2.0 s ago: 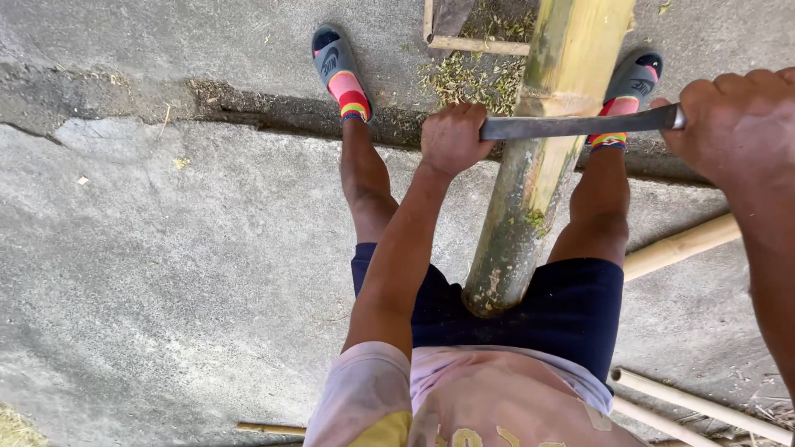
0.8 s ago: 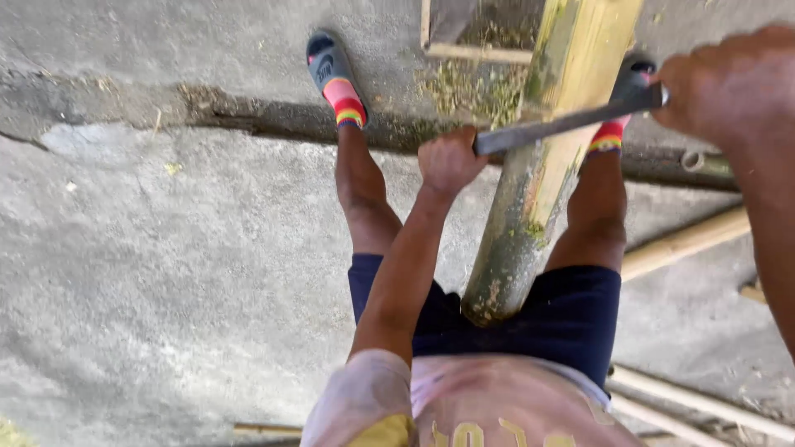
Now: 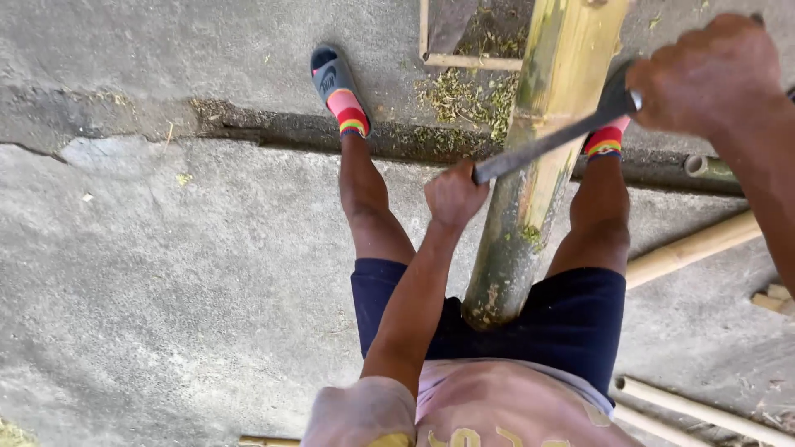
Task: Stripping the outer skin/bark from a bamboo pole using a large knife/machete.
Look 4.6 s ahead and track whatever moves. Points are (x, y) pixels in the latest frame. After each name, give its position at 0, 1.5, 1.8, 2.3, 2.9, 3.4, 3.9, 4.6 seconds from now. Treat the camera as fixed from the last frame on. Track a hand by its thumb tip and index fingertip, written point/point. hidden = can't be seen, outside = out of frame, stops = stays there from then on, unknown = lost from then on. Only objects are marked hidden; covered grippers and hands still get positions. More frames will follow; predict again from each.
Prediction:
dark steel machete: (571, 132) (573, 119) (574, 128) (563, 86) (573, 91) (584, 15) (582, 44) (573, 93)
left hand: (477, 159)/(469, 174) (481, 151)/(467, 159) (492, 162)/(473, 168) (461, 137)/(459, 152) (461, 98)/(447, 101) unknown
right hand: (646, 113)/(671, 98) (658, 103)/(667, 79) (664, 112)/(672, 98) (650, 113)/(661, 107) (626, 109)/(665, 71) (643, 28)/(670, 22) (641, 64)/(669, 48) (622, 111)/(672, 114)

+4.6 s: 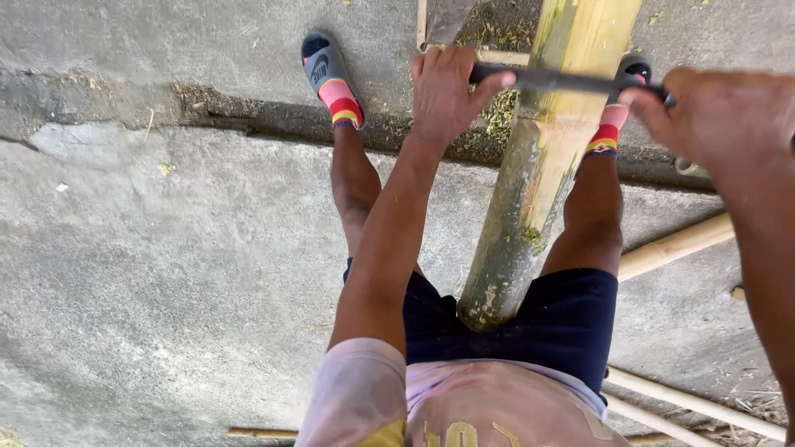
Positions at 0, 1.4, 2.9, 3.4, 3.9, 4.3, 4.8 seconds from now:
dark steel machete: (584, 83) hidden (591, 52) (597, 28) (603, 3) (591, 76) (581, 76)
left hand: (513, 81)/(473, 74) outside (520, 61)/(481, 55) unknown
right hand: (633, 104)/(684, 109) (662, 3)/(687, 1) (644, 74)/(699, 80) (674, 5)/(698, 14) (664, 23)/(695, 28) (642, 94)/(695, 103) (637, 105)/(693, 114)

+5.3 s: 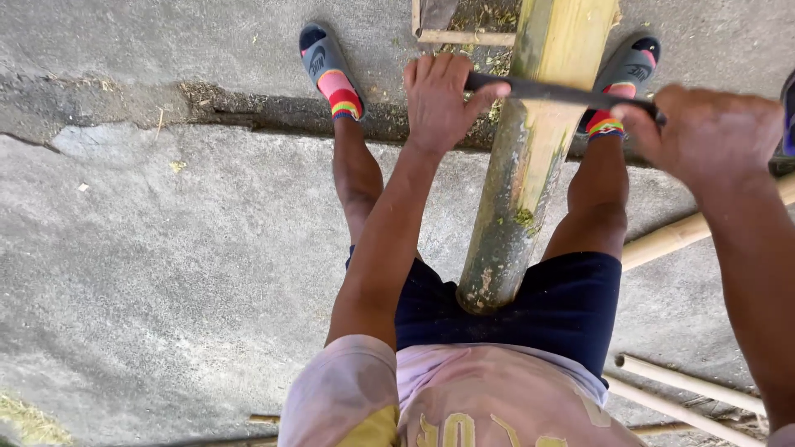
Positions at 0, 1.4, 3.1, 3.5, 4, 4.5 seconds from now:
dark steel machete: (571, 94) (541, 114) (546, 12) (533, 94) (512, 200) (530, 86)
left hand: (504, 87)/(467, 72) (482, 111)/(440, 102) (501, 10)/outside (488, 96)/(440, 82) (472, 200)/(432, 187) (480, 81)/(438, 66)
right hand: (622, 106)/(680, 123) (582, 132)/(629, 147) unknown

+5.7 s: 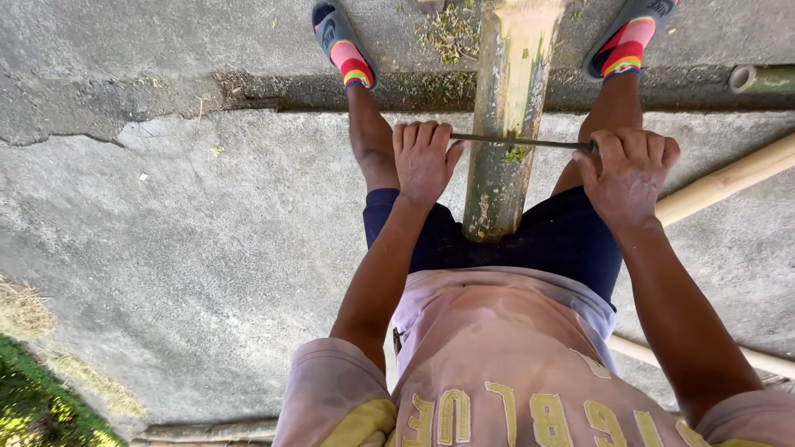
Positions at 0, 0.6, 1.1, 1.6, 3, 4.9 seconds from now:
dark steel machete: (528, 142) (531, 100) (545, 42) (541, 24) (535, 54) outside
left hand: (468, 143)/(446, 131) (463, 73)/(450, 72) (464, 18)/(457, 1) (459, 4)/outside (455, 13)/outside unknown
right hand: (579, 159)/(599, 150) (582, 103)/(610, 118) (609, 44)/(628, 63) (619, 34)/(634, 59) (600, 70)/(603, 73) outside/(620, 2)

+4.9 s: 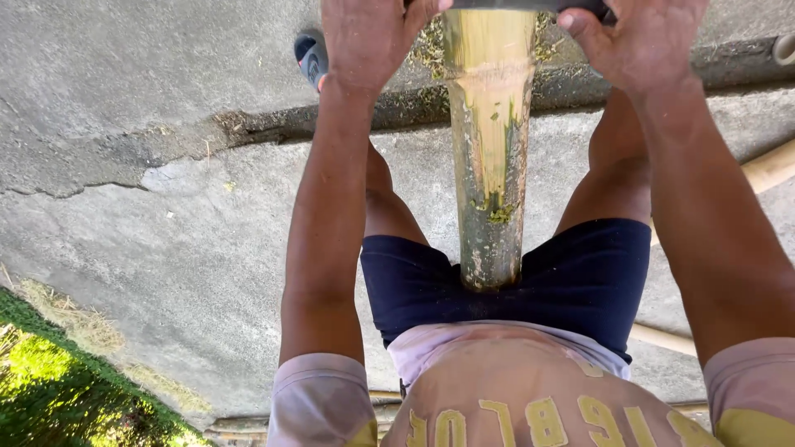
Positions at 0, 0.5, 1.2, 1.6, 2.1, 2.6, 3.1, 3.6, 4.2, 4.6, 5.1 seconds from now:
dark steel machete: (522, 3) (514, 50) (516, 51) (521, 33) (516, 63) (518, 65) (522, 63) (524, 56) (522, 62) stops
right hand: (568, 34)/(606, 25) (558, 70)/(585, 78) (550, 83)/(569, 97) (544, 85)/(562, 99) (543, 96)/(561, 109) (542, 92)/(561, 109) (539, 97)/(557, 113) (540, 98)/(557, 114) (539, 102)/(559, 122) (539, 98)/(559, 114) (543, 94)/(562, 113)

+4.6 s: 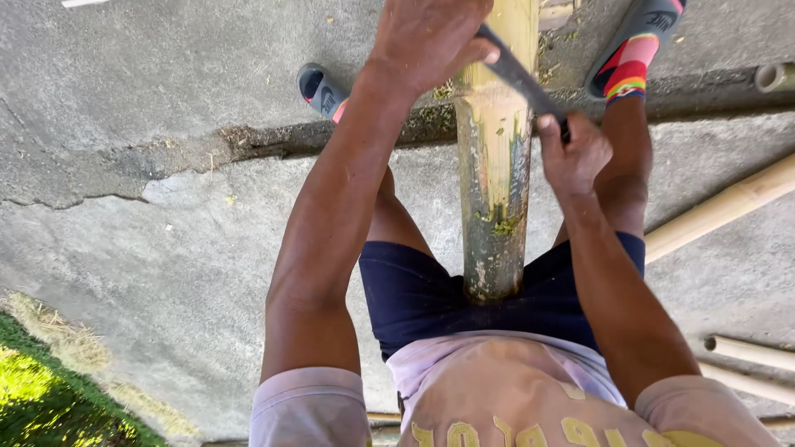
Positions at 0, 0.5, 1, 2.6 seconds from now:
dark steel machete: (523, 81) (519, 83) (511, 98) (523, 227)
left hand: (489, 58)/(470, 26) (486, 65)/(463, 29) (478, 71)/(453, 41) (473, 232)/(447, 222)
right hand: (538, 120)/(556, 136) (542, 116)/(559, 134) (532, 121)/(552, 139) (553, 232)/(589, 230)

